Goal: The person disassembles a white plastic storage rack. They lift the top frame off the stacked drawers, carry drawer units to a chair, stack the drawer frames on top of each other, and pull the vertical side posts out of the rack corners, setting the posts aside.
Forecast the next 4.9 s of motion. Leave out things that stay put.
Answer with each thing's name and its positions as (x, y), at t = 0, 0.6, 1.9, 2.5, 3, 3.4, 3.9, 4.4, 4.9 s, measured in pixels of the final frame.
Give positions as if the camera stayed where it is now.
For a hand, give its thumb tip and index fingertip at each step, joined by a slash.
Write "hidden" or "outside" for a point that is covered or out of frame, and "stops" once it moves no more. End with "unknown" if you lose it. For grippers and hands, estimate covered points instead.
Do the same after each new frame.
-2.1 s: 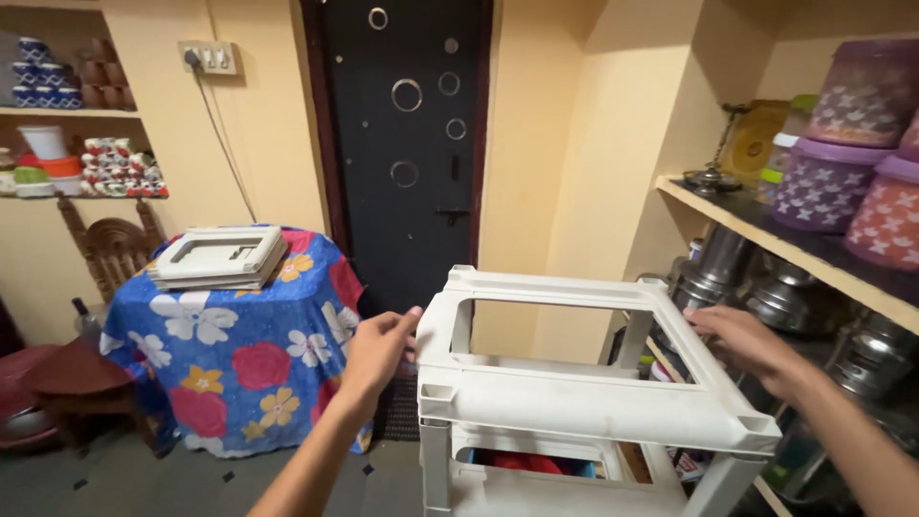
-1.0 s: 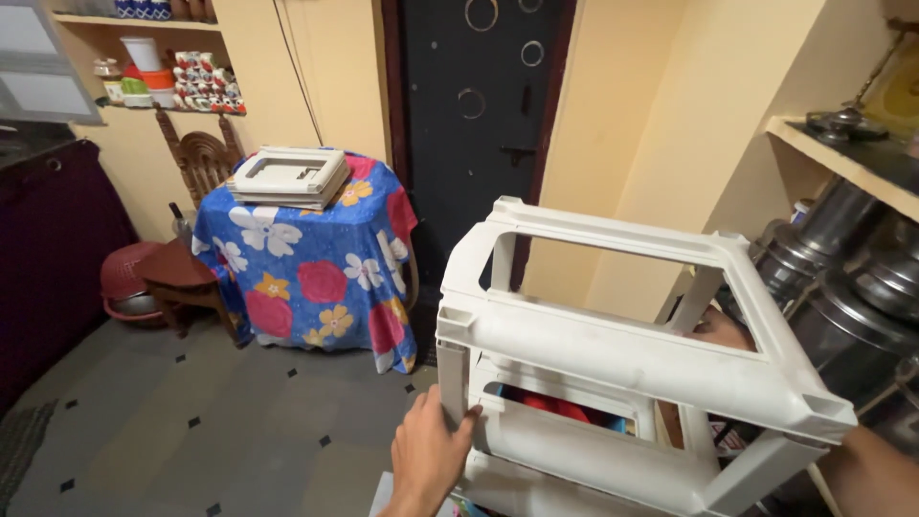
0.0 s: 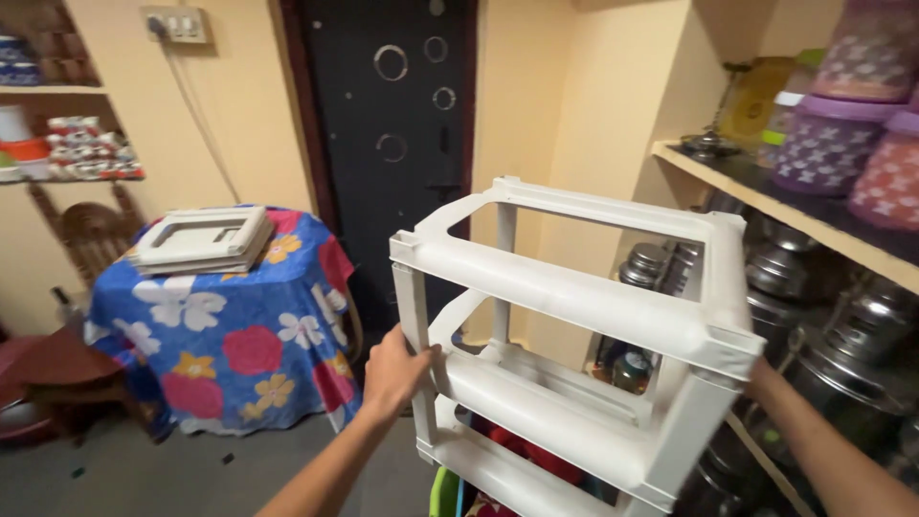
white plastic storage rack: (546, 399) (505, 431) (595, 493) (526, 446) (502, 430) (471, 440) (489, 457) (513, 447) (529, 444)
white plastic rack frame: (560, 261) (567, 308) (553, 286) (557, 239) (574, 270) (554, 305) (542, 324) (531, 302) (526, 291)
left hand: (436, 347)/(422, 332) (435, 339)/(432, 324) outside/(495, 497) (427, 368)/(428, 363) (435, 338)/(448, 326) (423, 343)/(433, 323) (421, 380)/(399, 352) (424, 419)/(402, 412) (431, 459)/(451, 462)
right hand: (684, 327)/(697, 298) (700, 423)/(718, 394) (692, 444)/(679, 419) (630, 492)/(632, 456) (507, 511)/(533, 488) (433, 514)/(483, 487) outside/(516, 481) (674, 462)/(695, 460) (636, 428)/(637, 414)

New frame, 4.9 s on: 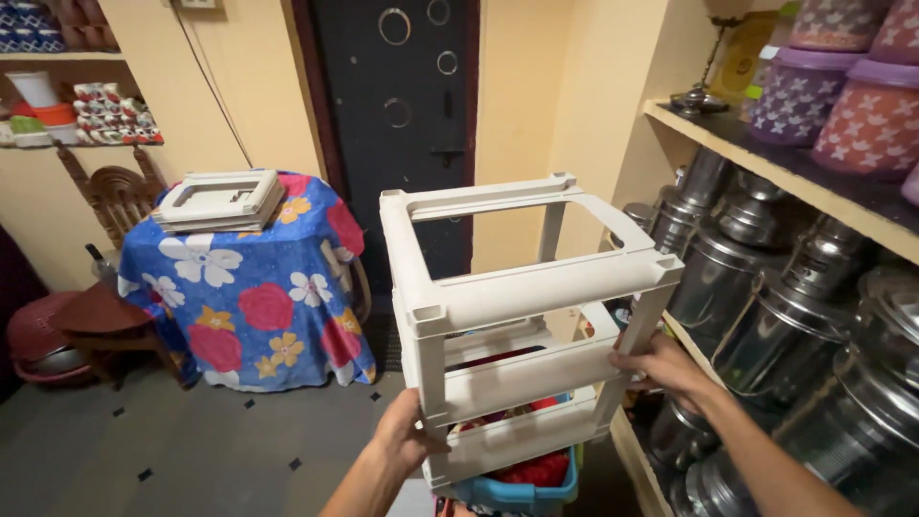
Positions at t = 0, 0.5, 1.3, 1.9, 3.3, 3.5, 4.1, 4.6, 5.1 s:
white plastic storage rack: (517, 366) (524, 351) (518, 385) stops
white plastic rack frame: (520, 244) (537, 216) (553, 256) (539, 250) (533, 244) (528, 243) stops
left hand: (435, 379)/(452, 385) (431, 341)/(448, 352) (425, 358)/(443, 372) (380, 311)/(395, 303) (411, 306)/(422, 299) (410, 305)/(421, 297) (408, 305)/(419, 298) (436, 320)/(380, 276) (421, 315)/(423, 308)
right hand: (611, 356)/(615, 349) (623, 356)/(634, 343) (618, 410)/(628, 400) (669, 325)/(711, 289) (411, 306)/(383, 275) (408, 307)/(380, 274) (408, 311)/(384, 270) (423, 320)/(381, 272) (420, 314)/(381, 280)

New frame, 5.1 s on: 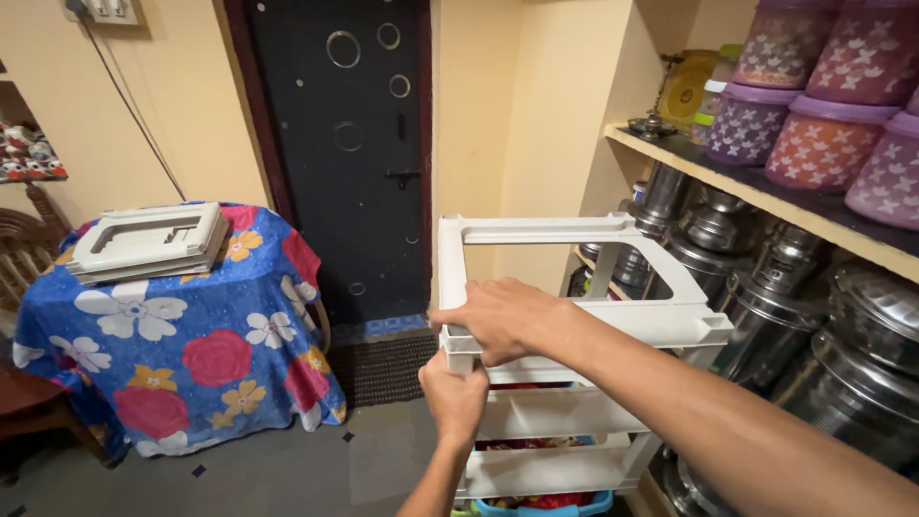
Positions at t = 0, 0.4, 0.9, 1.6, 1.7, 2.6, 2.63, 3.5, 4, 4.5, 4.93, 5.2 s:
white plastic rack frame: (572, 279) (580, 253) (587, 255) (581, 276) (581, 274) (570, 252) (569, 251) (558, 271) (570, 278) (565, 275) (615, 238) (587, 248)
left hand: (473, 357)/(473, 349) (460, 365)/(460, 363) (469, 358)/(470, 355) (435, 344)/(420, 314) (428, 315)/(419, 301) (484, 280)/(446, 277) (481, 281)/(444, 276) (451, 251)/(435, 289) (442, 245)/(430, 227) (448, 241)/(453, 230) stops
right hand: (485, 357)/(436, 327) (483, 300)/(431, 268) (488, 318)/(440, 282) (485, 377)/(441, 274) (504, 328)/(495, 231) (682, 269)/(691, 247) (680, 271)/(689, 249) (671, 266)/(678, 267) (572, 217)/(572, 183) (492, 247)/(445, 207) (526, 205)/(478, 154) (509, 214)/(460, 171)

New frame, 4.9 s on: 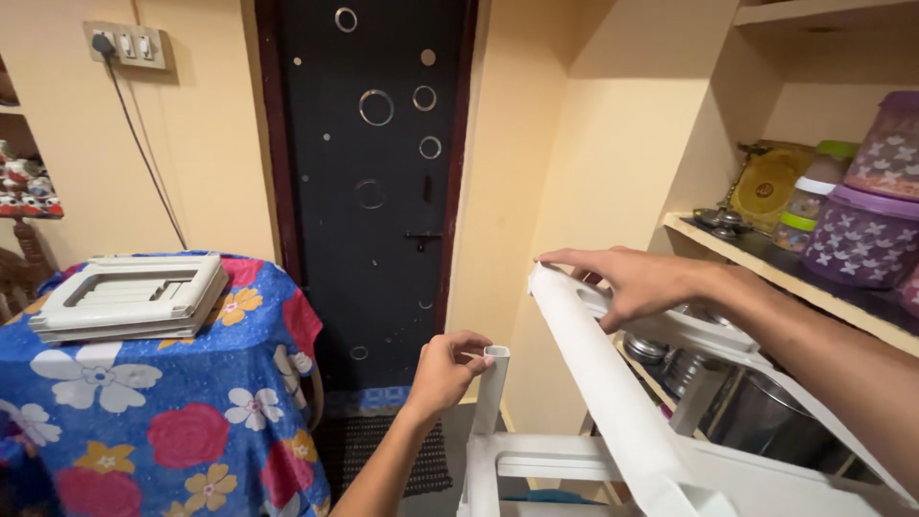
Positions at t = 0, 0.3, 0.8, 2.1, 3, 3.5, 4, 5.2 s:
white plastic rack frame: (732, 402) (690, 411) (712, 387) (658, 394) (706, 385) (727, 291) (627, 283) (351, 330)
left hand: (495, 358)/(493, 342) (493, 358)/(491, 341) (516, 306)/(500, 297) (549, 444)/(531, 458) (570, 433)/(573, 472) (475, 410)/(486, 442) (457, 388)/(461, 414) (242, 387)/(297, 383)
right hand: (601, 336)/(536, 258) (577, 346)/(512, 278) (596, 347)/(504, 290) (789, 440)/(762, 422) (851, 443)/(790, 428) (889, 405)/(911, 328) (769, 416)/(799, 327) (381, 387)/(431, 366)

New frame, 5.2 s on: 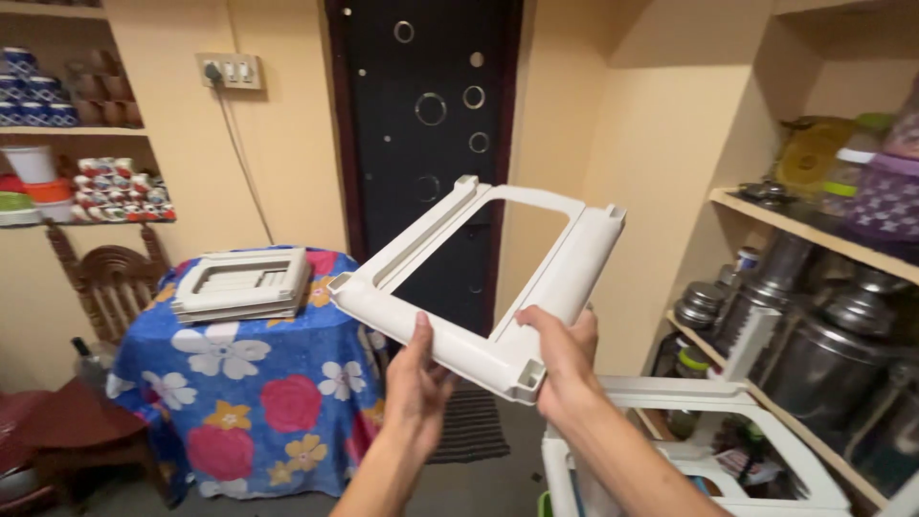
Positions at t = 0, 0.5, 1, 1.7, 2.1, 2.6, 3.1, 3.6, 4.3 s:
white plastic rack frame: (485, 280) (364, 301) (296, 297) (221, 297) (201, 287) (226, 291) (250, 291) stops
left hand: (421, 318)/(443, 322) (298, 315)/(333, 317) (203, 278)/(237, 293) (141, 313)/(130, 319) (130, 302)/(121, 291) (163, 301)/(158, 300) (196, 295)/(180, 291) (204, 296)/(194, 293) (202, 294)/(193, 295)
right hand: (520, 314)/(548, 303) (474, 309)/(467, 325) (423, 265)/(409, 279) (307, 296)/(322, 293) (274, 287)/(291, 289) (290, 291)/(304, 295) (313, 300)/(319, 299) (317, 307)/(322, 309) (308, 296)/(318, 294)

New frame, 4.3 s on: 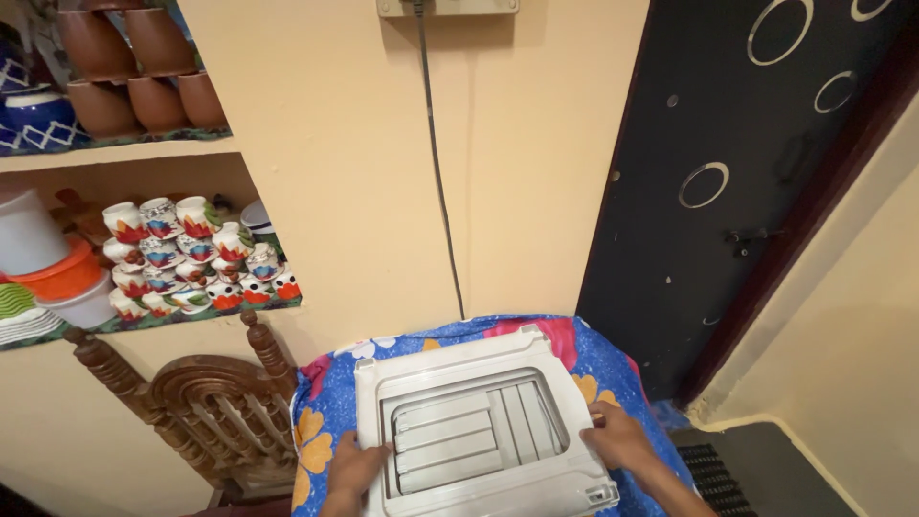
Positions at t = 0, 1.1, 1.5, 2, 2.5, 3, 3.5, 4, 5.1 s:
white plastic rack frame: (477, 427) (480, 428) (482, 430) (483, 428) (483, 433) (475, 437) (475, 439) (475, 439) (488, 442)
left hand: (394, 443)/(368, 433) (392, 439)/(379, 436) (396, 435)/(385, 432) (401, 434)/(381, 427) (400, 434)/(386, 431) (396, 435)/(371, 434) (388, 460)/(360, 441) (389, 461)/(362, 442) (479, 359)/(482, 341)
right hand: (587, 433)/(588, 415) (569, 431)/(591, 416) (571, 432)/(595, 417) (573, 432)/(594, 408) (573, 428)/(594, 400) (561, 427)/(577, 387) (562, 428)/(582, 391) (563, 429)/(584, 392) (491, 394)/(476, 349)

